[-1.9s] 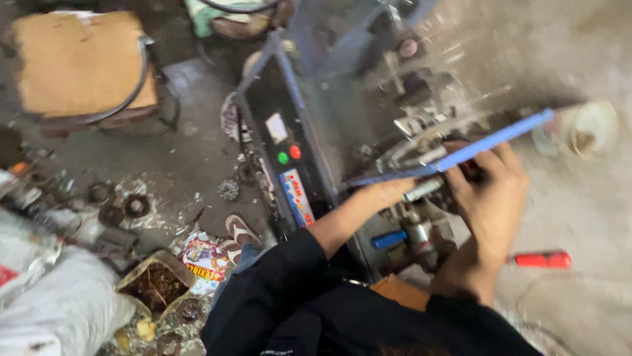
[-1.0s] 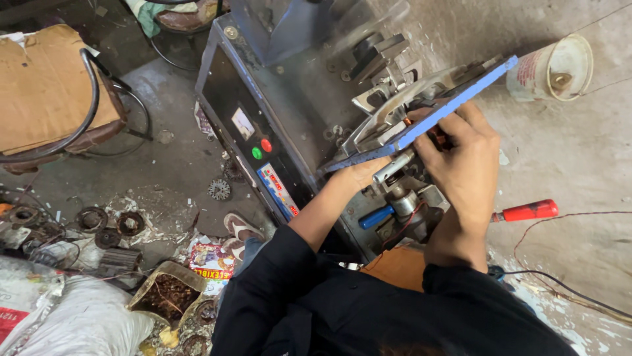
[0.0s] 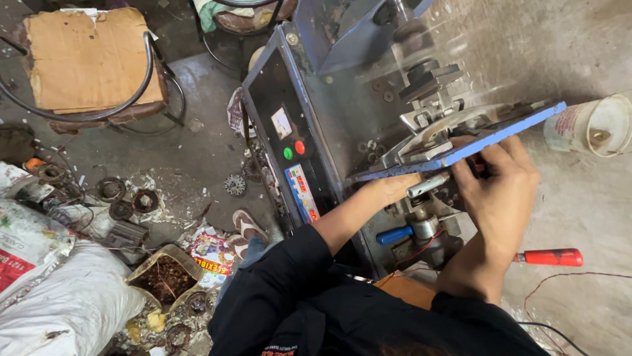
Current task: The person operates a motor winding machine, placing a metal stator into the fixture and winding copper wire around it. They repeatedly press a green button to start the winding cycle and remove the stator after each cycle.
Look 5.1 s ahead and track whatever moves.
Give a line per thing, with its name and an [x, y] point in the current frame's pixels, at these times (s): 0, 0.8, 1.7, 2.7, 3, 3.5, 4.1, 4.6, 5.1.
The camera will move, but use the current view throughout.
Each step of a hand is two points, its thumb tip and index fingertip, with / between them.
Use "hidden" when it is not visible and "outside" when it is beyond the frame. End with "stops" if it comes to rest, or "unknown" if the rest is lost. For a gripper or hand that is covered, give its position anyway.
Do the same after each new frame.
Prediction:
round metal stator with copper coils: [455, 165] [466, 167] [468, 171] [460, 168] [464, 166] [455, 160] [466, 174] [461, 178] [458, 174]
perforated metal winding arm: hidden hidden [432, 61] [404, 74] stops
left hand: [423, 169]/[434, 144] [381, 215]/[396, 216] [408, 81]/[404, 56] [413, 80]/[386, 13] [398, 202]/[403, 195] [427, 194]/[417, 149] [451, 195]/[448, 159] [441, 195]/[435, 158] [424, 197]/[421, 144]
right hand: [455, 156]/[460, 140] [460, 161]/[466, 142] [462, 168]/[469, 149] [456, 161]/[469, 144] [460, 158]/[472, 141] [462, 157]/[473, 138] [467, 173]/[491, 156] [459, 184]/[506, 163] [463, 170]/[476, 160]

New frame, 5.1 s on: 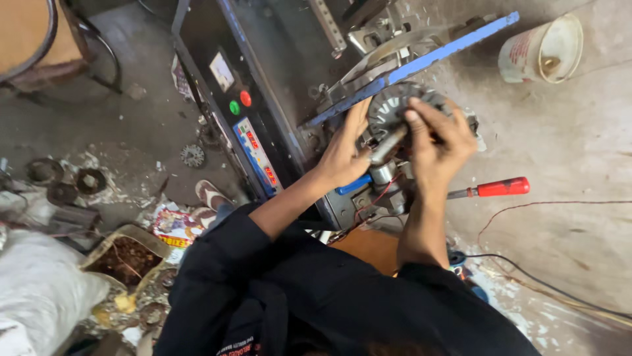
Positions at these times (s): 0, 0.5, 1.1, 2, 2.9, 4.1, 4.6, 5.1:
round metal stator with copper coils: [405, 119] [416, 125] [419, 117] [431, 110] [408, 121] stops
left hand: [374, 148]/[365, 88] [382, 99]/[396, 94] [389, 97]/[402, 89] [414, 101]/[430, 81] [349, 155]/[358, 150] [333, 155]/[349, 149] [385, 121]/[393, 108] [372, 120]/[384, 110]
right hand: [409, 113]/[420, 100] [412, 112]/[425, 99] [422, 99]/[435, 85] [411, 99]/[421, 86] [409, 96]/[420, 87] [404, 108]/[405, 90] stops

